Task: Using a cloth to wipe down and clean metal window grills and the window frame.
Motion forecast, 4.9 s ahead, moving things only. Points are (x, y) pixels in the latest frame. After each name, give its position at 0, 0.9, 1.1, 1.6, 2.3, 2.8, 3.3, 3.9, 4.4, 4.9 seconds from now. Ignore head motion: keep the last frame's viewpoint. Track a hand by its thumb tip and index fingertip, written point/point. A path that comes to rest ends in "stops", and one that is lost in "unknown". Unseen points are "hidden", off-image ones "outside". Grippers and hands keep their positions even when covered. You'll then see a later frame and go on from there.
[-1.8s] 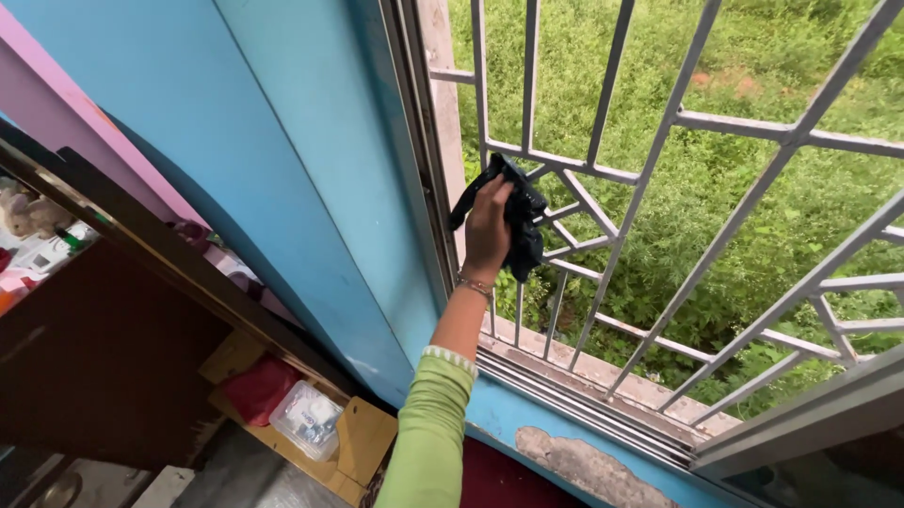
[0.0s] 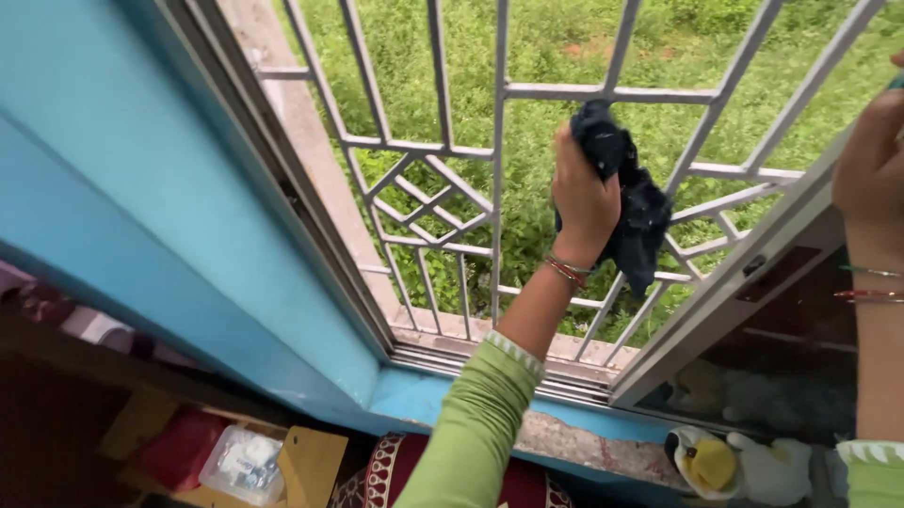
dark blue patterned cloth: (626, 190) (589, 197) (631, 171) (563, 290) (678, 184) (625, 282) (663, 218) (584, 312) (511, 361) (587, 385)
left hand: (610, 160)/(575, 116) (592, 192)/(563, 157) (610, 136)/(600, 114) (560, 290)/(538, 267) (695, 188)/(686, 153) (643, 291)/(639, 285) (673, 234)/(659, 196) (572, 324)/(575, 311) (538, 371)/(518, 346) (495, 292)/(487, 276)
right hand: (875, 111)/(861, 86) outside outside/(898, 94) (892, 120)/(882, 88) (899, 124)/outside outside (883, 128)/(894, 92) (887, 114)/outside (547, 413)/(541, 385) (587, 375)/(600, 361)

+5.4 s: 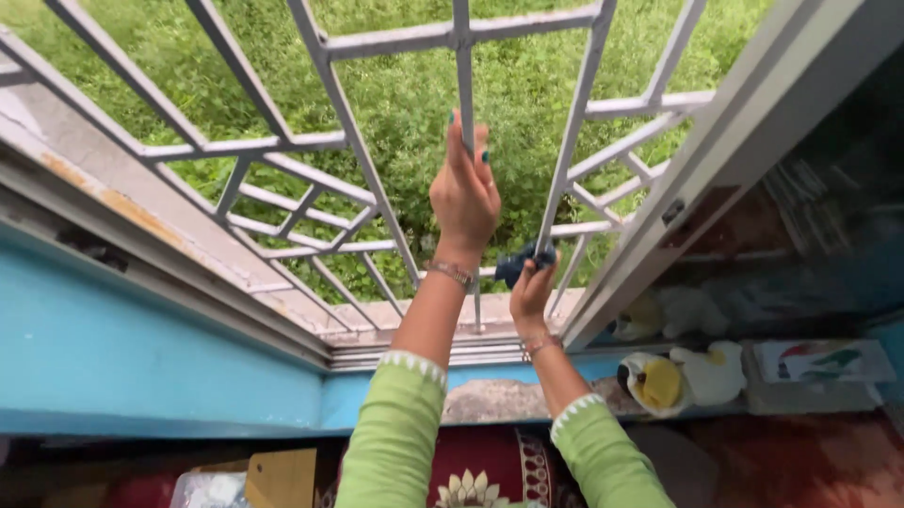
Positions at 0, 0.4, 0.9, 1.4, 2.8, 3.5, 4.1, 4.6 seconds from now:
dark blue patterned cloth: (523, 262) (509, 309) (522, 271) (521, 317) (577, 263) (552, 319) (437, 291) (463, 292)
left hand: (481, 156)/(449, 122) (479, 152)/(444, 120) (489, 149)/(485, 145) (482, 154)/(475, 140) (487, 158)/(485, 151) (487, 155)/(483, 145) (481, 157)/(478, 154) (488, 154)/(479, 140)
right hand: (531, 258)/(550, 244) (524, 302)/(533, 291) (538, 270)/(545, 251) (532, 313)/(541, 298) (581, 252)/(598, 248) (544, 319)/(570, 314) (474, 305)/(477, 295) (483, 311)/(478, 306)

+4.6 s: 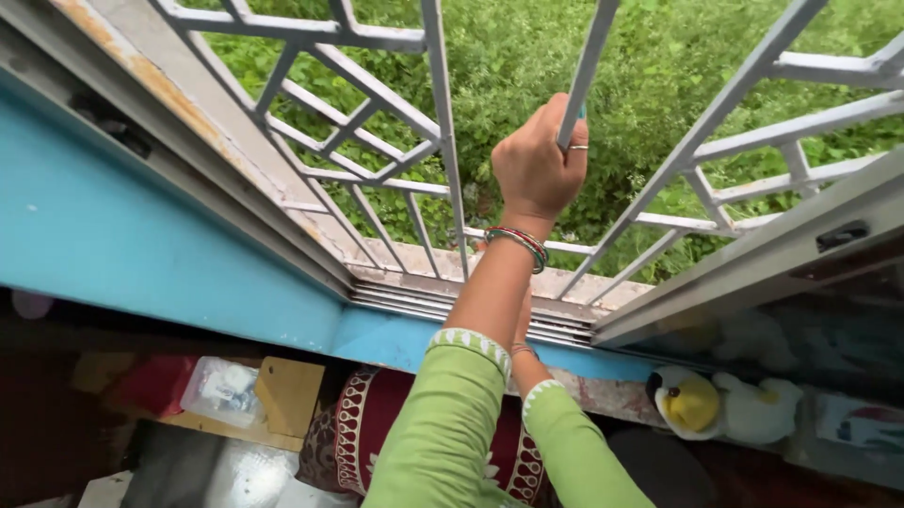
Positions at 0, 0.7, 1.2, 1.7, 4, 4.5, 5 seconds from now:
dark blue patterned cloth: (497, 258) (533, 266) (499, 296) (455, 254) (380, 259) (389, 250) (394, 271)
left hand: (580, 114)/(573, 93) (596, 121)/(593, 109) (428, 150)/(367, 70) (287, 63)/outside (300, 41)/(272, 5) unknown
right hand: (513, 283)/(509, 276) (513, 275)/(512, 265) (513, 299)/(519, 291) (454, 256)/(457, 245) (372, 263)/(378, 245) (380, 249)/(378, 239) (394, 286)/(391, 273)

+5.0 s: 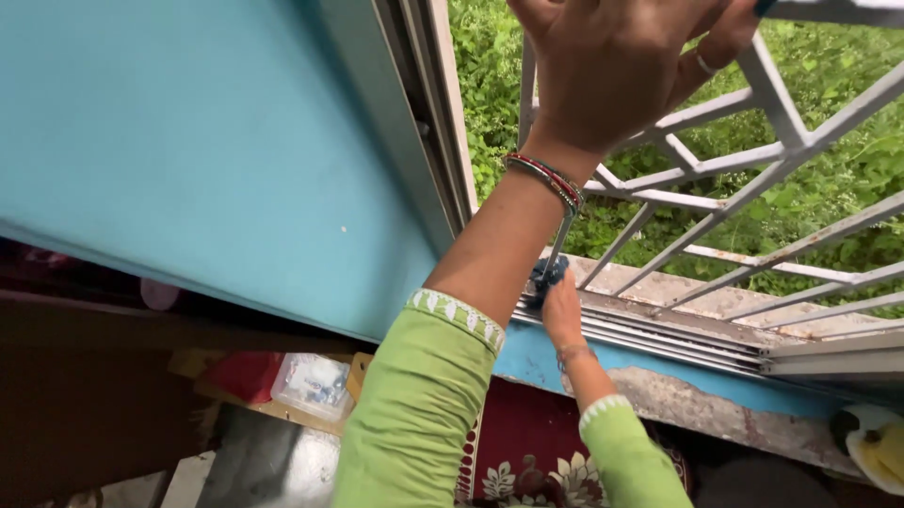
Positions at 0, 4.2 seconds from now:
dark blue patterned cloth: (547, 275) (727, 388)
right hand: (545, 291)/(543, 277) (726, 390)/(725, 392)

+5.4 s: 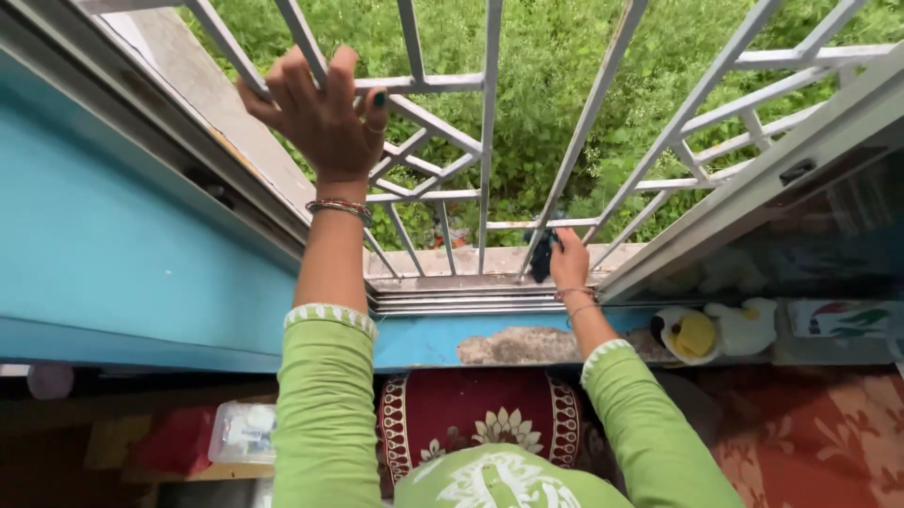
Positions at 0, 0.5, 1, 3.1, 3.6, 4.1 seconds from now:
dark blue patterned cloth: (544, 253) (605, 156) (562, 113) outside outside outside
left hand: (377, 94)/(348, 65) (364, 96)/(332, 65) stops
right hand: (559, 239)/(559, 233) (596, 156)/(653, 119) (571, 101)/(602, 78) outside unknown

